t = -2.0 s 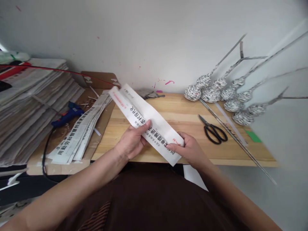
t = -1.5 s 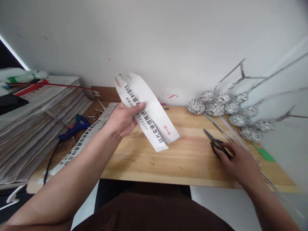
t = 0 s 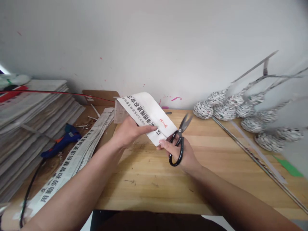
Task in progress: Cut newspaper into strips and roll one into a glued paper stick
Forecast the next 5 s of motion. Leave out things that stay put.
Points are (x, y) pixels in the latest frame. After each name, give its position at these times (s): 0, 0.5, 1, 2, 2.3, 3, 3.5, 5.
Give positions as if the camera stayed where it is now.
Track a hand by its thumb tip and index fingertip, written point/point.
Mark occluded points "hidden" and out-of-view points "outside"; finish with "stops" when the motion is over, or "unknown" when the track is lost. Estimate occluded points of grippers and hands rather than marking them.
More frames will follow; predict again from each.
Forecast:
newspaper strip with black headline: (141, 109) (122, 98) (132, 103) (130, 102) (130, 102) (130, 103) (131, 103) (139, 108)
black-handled scissors: (179, 137) (168, 146) (169, 149) (168, 148) (168, 149) (168, 149) (168, 150) (170, 148)
left hand: (157, 128)/(155, 118) (140, 115)/(136, 104) (148, 123)/(146, 113) (146, 122)/(144, 111) (146, 122)/(144, 111) (146, 123)/(145, 112) (147, 123)/(145, 112) (149, 132)/(148, 127)
right hand: (160, 140)/(164, 142) (158, 151)/(165, 151) (157, 154)/(168, 156) (156, 152)/(170, 155) (157, 154)/(172, 154) (158, 155)/(173, 156) (157, 156)/(173, 157) (159, 154)/(171, 156)

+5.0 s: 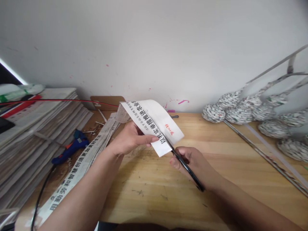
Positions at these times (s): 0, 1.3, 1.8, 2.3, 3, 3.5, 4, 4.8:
newspaper strip with black headline: (146, 114) (150, 119) (147, 119) (153, 121) (153, 121) (157, 126) (156, 125) (155, 122)
left hand: (157, 140)/(155, 134) (166, 147)/(163, 143) (151, 130)/(150, 121) (158, 137)/(157, 127) (157, 135)/(155, 126) (164, 144)/(162, 132) (163, 142)/(161, 130) (157, 134)/(154, 121)
right hand: (167, 163)/(180, 166) (168, 162)/(175, 165) (167, 165)/(175, 166) (167, 163)/(174, 166) (168, 163)/(180, 167) (166, 163)/(176, 166) (168, 163)/(181, 166) (167, 162)/(175, 164)

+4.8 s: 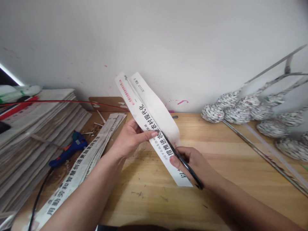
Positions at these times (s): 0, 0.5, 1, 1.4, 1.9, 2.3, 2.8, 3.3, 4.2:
newspaper strip with black headline: (155, 123) (157, 126) (160, 129) (160, 130) (164, 135) (164, 136) (166, 138) (164, 136) (164, 136)
left hand: (157, 135)/(153, 122) (159, 136)/(155, 123) (161, 138)/(156, 126) (160, 138)/(156, 126) (165, 143)/(162, 133) (167, 146)/(165, 135) (171, 148)/(168, 139) (155, 133)/(150, 123) (158, 134)/(154, 126)

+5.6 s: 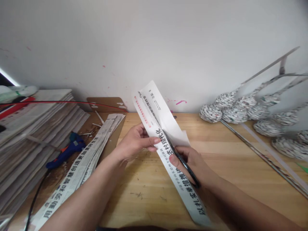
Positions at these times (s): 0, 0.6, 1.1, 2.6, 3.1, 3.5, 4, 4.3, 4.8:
newspaper strip with black headline: (167, 144) (167, 145) (167, 144) (166, 140) (170, 144) (171, 144) (171, 145) (173, 144) (173, 145)
black-handled scissors: (179, 157) (180, 158) (178, 157) (177, 154) (180, 154) (179, 153) (180, 154) (180, 151) (181, 151)
left hand: (161, 141)/(159, 132) (161, 141)/(159, 132) (162, 140)/(159, 131) (153, 131)/(153, 123) (158, 135)/(157, 126) (157, 135)/(156, 126) (157, 135)/(155, 126) (161, 138)/(159, 128) (162, 138)/(160, 128)
right hand: (166, 162)/(175, 164) (166, 159)/(175, 164) (167, 161)/(175, 164) (166, 160)/(178, 162) (167, 157)/(175, 159) (168, 157)/(177, 160) (169, 159)/(183, 162) (168, 157)/(178, 159) (170, 157)/(180, 161)

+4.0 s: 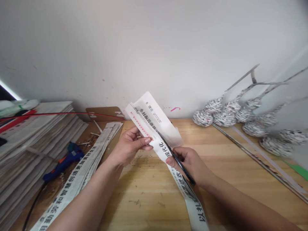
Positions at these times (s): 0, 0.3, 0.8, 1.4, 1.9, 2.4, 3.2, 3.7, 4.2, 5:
newspaper strip with black headline: (166, 149) (167, 148) (168, 149) (169, 150) (169, 150) (162, 151) (159, 145) (154, 144) (153, 140) (155, 141)
black-handled scissors: (175, 157) (175, 154) (176, 155) (178, 156) (177, 156) (174, 158) (168, 147) (165, 144) (162, 144) (166, 143)
left hand: (152, 140)/(151, 132) (156, 143)/(154, 134) (157, 143)/(155, 134) (160, 148)/(159, 138) (160, 147)/(159, 137) (149, 138)/(149, 130) (148, 134)/(148, 129) (142, 129)/(141, 128) (141, 130)/(139, 129) (142, 131)/(141, 128)
right hand: (165, 163)/(178, 165) (164, 161)/(174, 163) (165, 161)/(175, 165) (165, 160)/(172, 163) (166, 161)/(173, 164) (164, 164)/(179, 165) (156, 150)/(169, 156) (150, 147)/(164, 152) (151, 148)/(164, 150) (153, 147)/(166, 154)

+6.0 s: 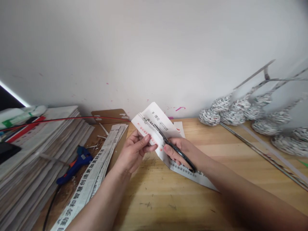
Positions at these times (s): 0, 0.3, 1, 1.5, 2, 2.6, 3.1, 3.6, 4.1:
left hand: (152, 136)/(150, 131) (153, 137)/(151, 133) (152, 137)/(150, 132) (152, 137)/(149, 131) (151, 134)/(151, 131) (146, 131)/(148, 131) (149, 133)/(150, 133) (150, 133)/(151, 133) (154, 136)/(155, 136)

